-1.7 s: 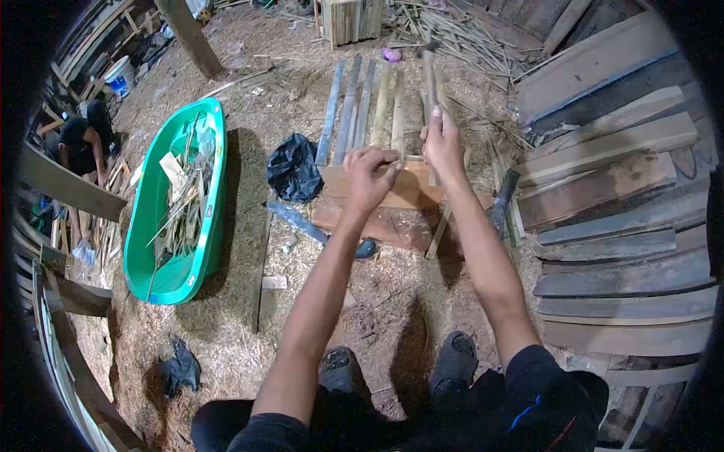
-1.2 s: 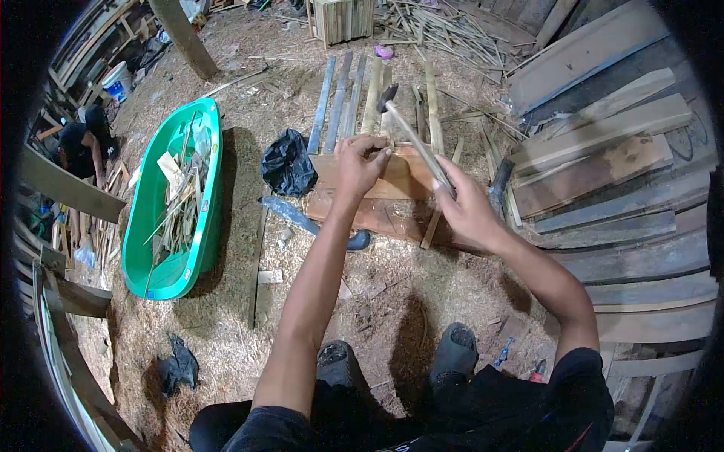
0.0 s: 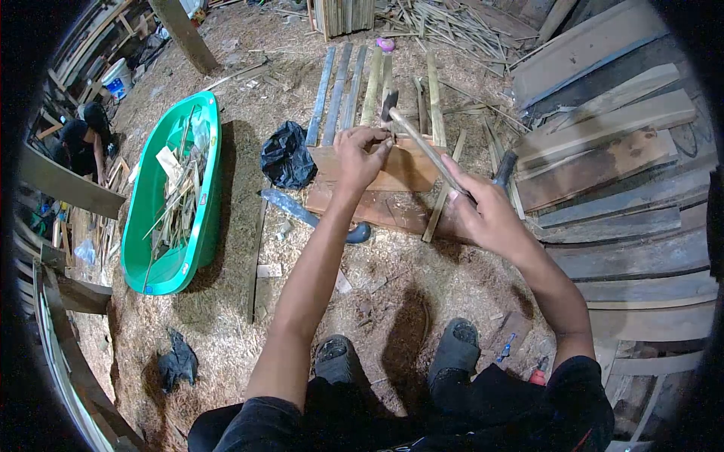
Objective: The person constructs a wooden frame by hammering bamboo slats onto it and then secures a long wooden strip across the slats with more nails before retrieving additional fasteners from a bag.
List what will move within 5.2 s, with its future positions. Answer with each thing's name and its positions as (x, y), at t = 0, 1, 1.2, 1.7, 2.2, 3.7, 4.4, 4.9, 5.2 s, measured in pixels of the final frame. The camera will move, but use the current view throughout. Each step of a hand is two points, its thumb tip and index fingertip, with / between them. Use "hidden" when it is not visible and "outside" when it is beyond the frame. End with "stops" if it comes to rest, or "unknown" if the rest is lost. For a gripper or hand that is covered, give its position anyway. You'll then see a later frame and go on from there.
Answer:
wooden-handled hammer: (421, 141) (417, 140) (416, 137) (424, 146) (429, 147) (409, 95) (408, 97) (423, 145) (420, 140)
right hand: (455, 194)/(447, 155) (455, 195)/(444, 160) (454, 195)/(445, 156) (449, 192)/(448, 155) (453, 197)/(454, 163) (391, 119)/(401, 115) (397, 119)/(410, 110) (457, 181)/(453, 159) (459, 182)/(452, 154)

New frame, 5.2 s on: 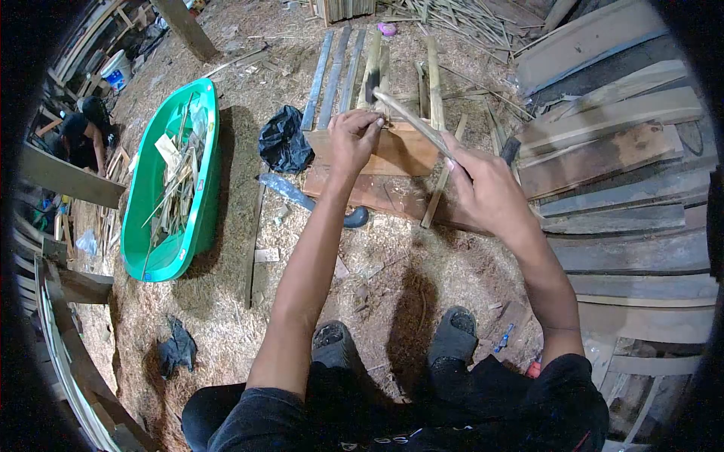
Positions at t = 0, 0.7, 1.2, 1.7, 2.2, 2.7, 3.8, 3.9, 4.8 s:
wooden-handled hammer: (415, 122) (417, 119) (415, 119) (417, 129) (422, 113) (456, 87) (459, 101) (460, 115) (396, 157)
left hand: (379, 123)/(377, 115) (381, 123)/(378, 116) (380, 123)/(379, 115) (380, 123)/(377, 115) (381, 124)/(380, 118) (370, 128)/(364, 100) (324, 111)/(323, 121) stops
right hand: (455, 165)/(448, 136) (459, 168)/(450, 135) (456, 169)/(448, 140) (458, 166)/(451, 137) (459, 157)/(457, 132) (424, 111)/(449, 111) (454, 144)/(470, 134) (433, 167)/(437, 162) (401, 229)/(400, 203)

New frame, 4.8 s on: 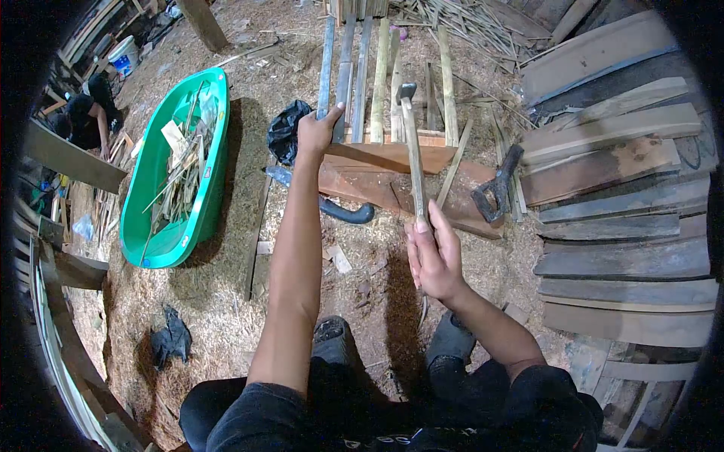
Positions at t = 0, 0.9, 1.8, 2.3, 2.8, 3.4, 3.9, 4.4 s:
wooden-handled hammer: (414, 153) (417, 166) (404, 175) (438, 136) (432, 109) (402, 126) (420, 129) (419, 138)
wooden frame with bamboo slats: (381, 107) (378, 106) (381, 105) (373, 103) (316, 108) (305, 113) (308, 111) (312, 110)
left hand: (341, 106)/(338, 119) (342, 104)/(336, 115) (342, 104)/(339, 115) (335, 110)/(335, 118) (324, 124)/(326, 131) (338, 129)/(322, 139) (355, 135)/(338, 141) (359, 135)/(338, 139)
right hand: (416, 222)/(414, 197) (421, 222)/(421, 195) (413, 224)/(407, 208) (431, 193)/(423, 177) (422, 149)/(426, 146) (417, 175)/(423, 140) (432, 178)/(439, 143) (430, 191)/(434, 160)

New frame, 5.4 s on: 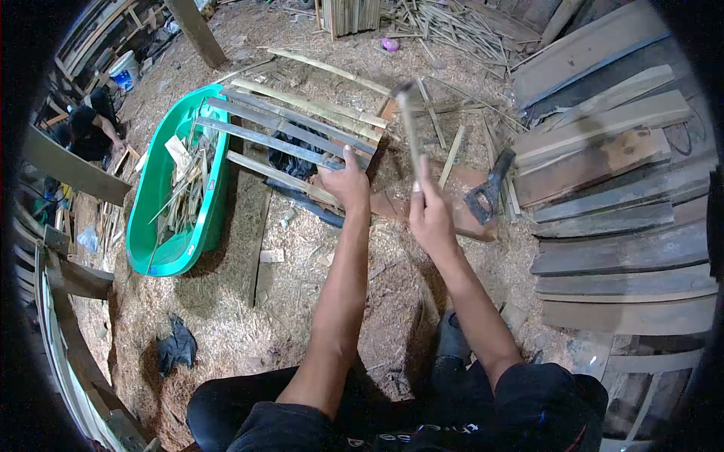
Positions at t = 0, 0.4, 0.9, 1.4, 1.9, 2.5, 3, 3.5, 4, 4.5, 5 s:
wooden-handled hammer: (411, 136) (404, 145) (402, 146) (404, 147) (419, 130) (413, 138) (422, 133) (417, 139) (412, 146) (399, 150) (410, 141)
right hand: (418, 191)/(425, 159) (415, 191)/(421, 159) (414, 196)/(419, 166) (414, 196)/(418, 168) (419, 188)/(427, 157) (415, 197)/(423, 166) (420, 188)/(431, 156) (420, 192)/(430, 160) (420, 193)/(428, 169) (411, 196)/(417, 173) (418, 194)/(426, 170)

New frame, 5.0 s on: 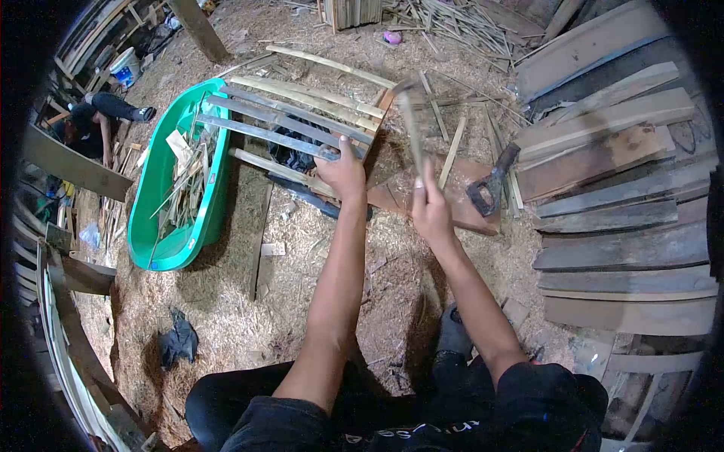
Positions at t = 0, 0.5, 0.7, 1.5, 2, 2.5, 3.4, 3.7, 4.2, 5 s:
wooden-handled hammer: (412, 133) (421, 127) (415, 136) (409, 134) (404, 138) (405, 140) (429, 134) (420, 130) (416, 136) (480, 117)
wooden frame with bamboo slats: (305, 119) (306, 117) (306, 115) (305, 118) (303, 118) (304, 117) (305, 116) (304, 114) (306, 115) (336, 107)
left hand: (344, 137)/(332, 142) (345, 138)/(332, 145) (347, 134)/(334, 140) (342, 133)/(327, 138) (344, 135)/(329, 141) (344, 135)/(333, 142) (346, 135)/(332, 140) (348, 138)/(333, 142) (347, 138)/(332, 143) (367, 156)/(351, 153)
right hand: (419, 187)/(427, 163) (420, 182)/(430, 157) (422, 185)/(429, 160) (424, 180)/(430, 155) (421, 184)/(424, 160) (423, 176)/(429, 155) (433, 177)/(441, 156) (428, 177)/(434, 158) (424, 184)/(430, 163) (455, 138)/(463, 151)

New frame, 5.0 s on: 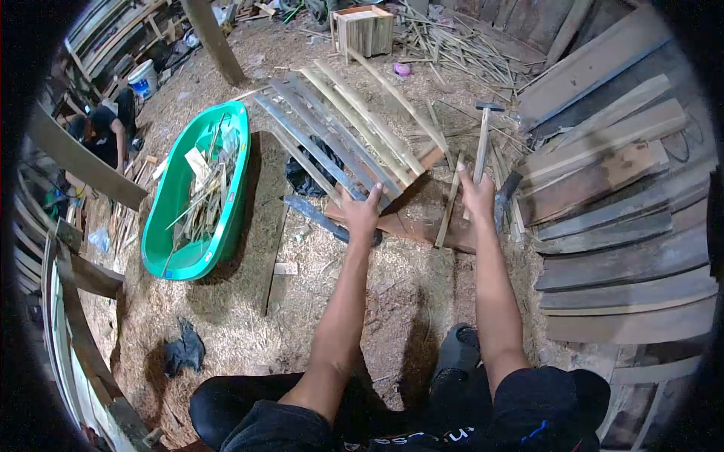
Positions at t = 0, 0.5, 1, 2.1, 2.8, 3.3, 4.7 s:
wooden-handled hammer: (482, 147) (478, 119) (480, 136) (471, 140) (464, 138) stops
wooden frame with bamboo slats: (353, 138) (357, 134) (377, 146) (385, 136) (382, 128) stops
left hand: (380, 183)/(365, 180) (373, 183)/(371, 183) (382, 203)/(387, 203) (328, 144)/(329, 163) (403, 152)/(385, 127) (347, 142)/(319, 131) (330, 139)/(330, 143)
right hand: (459, 167)/(467, 179) (454, 138)/(461, 141) (460, 149)/(461, 153) (448, 157)/(450, 155) (442, 158)/(443, 155) stops

